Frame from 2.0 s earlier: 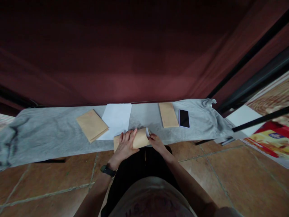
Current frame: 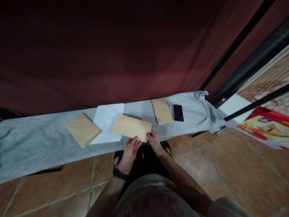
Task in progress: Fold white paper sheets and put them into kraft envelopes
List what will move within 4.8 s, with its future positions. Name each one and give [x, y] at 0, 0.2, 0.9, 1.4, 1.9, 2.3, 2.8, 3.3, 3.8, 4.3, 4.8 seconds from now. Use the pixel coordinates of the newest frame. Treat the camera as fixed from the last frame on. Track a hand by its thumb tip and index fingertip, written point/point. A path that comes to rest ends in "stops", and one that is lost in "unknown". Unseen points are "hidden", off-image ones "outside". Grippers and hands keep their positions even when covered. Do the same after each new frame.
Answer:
kraft envelope: [131, 128] [133, 125] [139, 123] [137, 122] stops
left hand: [137, 137]/[134, 137] [139, 136]/[135, 137] [143, 135]/[135, 129] [135, 138]/[133, 129] [134, 138]/[137, 134] [137, 119]/[135, 112] [142, 119]/[142, 113] [146, 136]/[146, 127] [146, 143]/[147, 134] [144, 143]/[146, 135] [142, 144]/[145, 137]
right hand: [146, 133]/[144, 134] [146, 133]/[145, 133] [149, 129]/[149, 130] [151, 132]/[150, 128] [147, 133]/[143, 130] [146, 133]/[143, 130] [146, 132]/[143, 131] [147, 128]/[143, 126] [136, 120]/[132, 116] [135, 124]/[132, 118] [140, 123]/[137, 117]

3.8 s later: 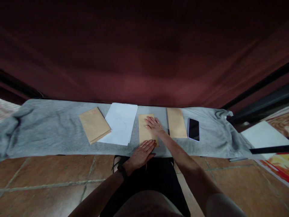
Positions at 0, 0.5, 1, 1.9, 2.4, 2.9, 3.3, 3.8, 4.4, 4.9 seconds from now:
kraft envelope: [147, 130] [147, 130] [148, 130] [150, 126] [148, 122] [148, 129] stops
left hand: [154, 156]/[157, 145] [153, 155]/[156, 146] [151, 156]/[154, 148] [147, 136]/[145, 137] [145, 136]/[145, 132] [143, 139]/[143, 131] [147, 146]/[150, 143] [144, 144]/[147, 138] [157, 132]/[158, 125] [154, 128]/[153, 121]

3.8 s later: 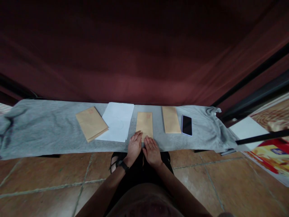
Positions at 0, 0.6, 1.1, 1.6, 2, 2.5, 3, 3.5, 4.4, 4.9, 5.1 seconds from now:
kraft envelope: [145, 126] [144, 126] [144, 126] [144, 126] [144, 126] [149, 118] [147, 125] stops
left hand: [141, 140]/[143, 134] [153, 129]/[154, 123] [150, 125]/[149, 119] [141, 145]/[140, 136] [139, 140]/[136, 130] [151, 136]/[150, 129] [140, 138]/[139, 130] [146, 134]/[145, 127] [151, 130]/[154, 124] [148, 148]/[151, 139] [148, 151]/[150, 143]

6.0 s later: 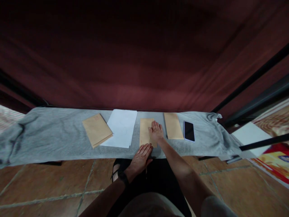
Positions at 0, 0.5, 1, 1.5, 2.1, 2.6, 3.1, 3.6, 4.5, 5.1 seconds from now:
kraft envelope: [148, 132] [148, 132] [148, 132] [148, 132] [148, 132] [148, 132] [148, 132] [148, 132] [148, 131] [172, 121]
left hand: [151, 159]/[153, 148] [150, 159]/[151, 149] [150, 150]/[149, 140] [156, 130]/[155, 123] [152, 139]/[152, 132] [152, 158]/[154, 146] [152, 160]/[152, 146] [144, 145]/[144, 142] [148, 146]/[144, 145] [137, 144]/[135, 138]
right hand: [150, 128]/[152, 121] [149, 147]/[150, 138] [153, 154]/[153, 144] [153, 154]/[153, 144] [153, 154]/[154, 144] [156, 153]/[154, 144] [155, 154]/[154, 145] [156, 149]/[156, 141] [159, 145]/[158, 147] [174, 133]/[173, 137]

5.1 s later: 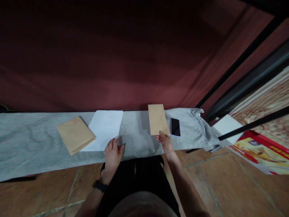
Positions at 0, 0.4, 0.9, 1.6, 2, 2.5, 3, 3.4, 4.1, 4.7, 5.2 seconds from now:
white paper sheet: [104, 130] [104, 130] [104, 129] [134, 136] [136, 134] stops
left hand: [122, 146]/[120, 140] [112, 152]/[110, 146] [103, 151]/[107, 146] [143, 156]/[145, 155] [132, 150]/[129, 142] [130, 148]/[130, 140] [132, 142]/[132, 133] [130, 141]/[124, 133] [133, 140]/[132, 131] [133, 124]/[133, 118] [133, 124]/[133, 118]
right hand: [159, 131]/[159, 135] [164, 131]/[161, 137] [160, 135]/[159, 139] [145, 142]/[144, 143] [145, 141]/[145, 141] [146, 139]/[147, 132] [135, 140]/[135, 133] [139, 139]/[142, 131] [138, 137]/[138, 130] [136, 124]/[136, 119] [137, 121]/[138, 116]

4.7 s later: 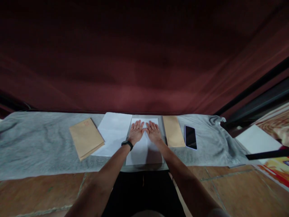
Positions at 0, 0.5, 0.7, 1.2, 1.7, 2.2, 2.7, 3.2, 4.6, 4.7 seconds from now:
white paper sheet: [144, 140] [144, 140] [144, 140] [144, 140] [144, 140] [145, 140] [144, 147] [143, 144] [145, 142] [145, 142]
left hand: [144, 129]/[143, 123] [144, 129]/[144, 123] [145, 142]/[146, 135] [139, 165]/[142, 154] [131, 166]/[141, 156] [131, 166]/[141, 157] [130, 173]/[134, 168] [127, 161]/[128, 161] [130, 149]/[129, 141] [130, 149]/[129, 141]
right hand: [147, 130]/[147, 124] [148, 127]/[149, 121] [148, 134]/[147, 128] [152, 162]/[151, 151] [154, 164]/[152, 154] [154, 165]/[152, 154] [165, 165]/[158, 160] [162, 159]/[158, 156] [162, 151]/[161, 144] [162, 151]/[161, 144]

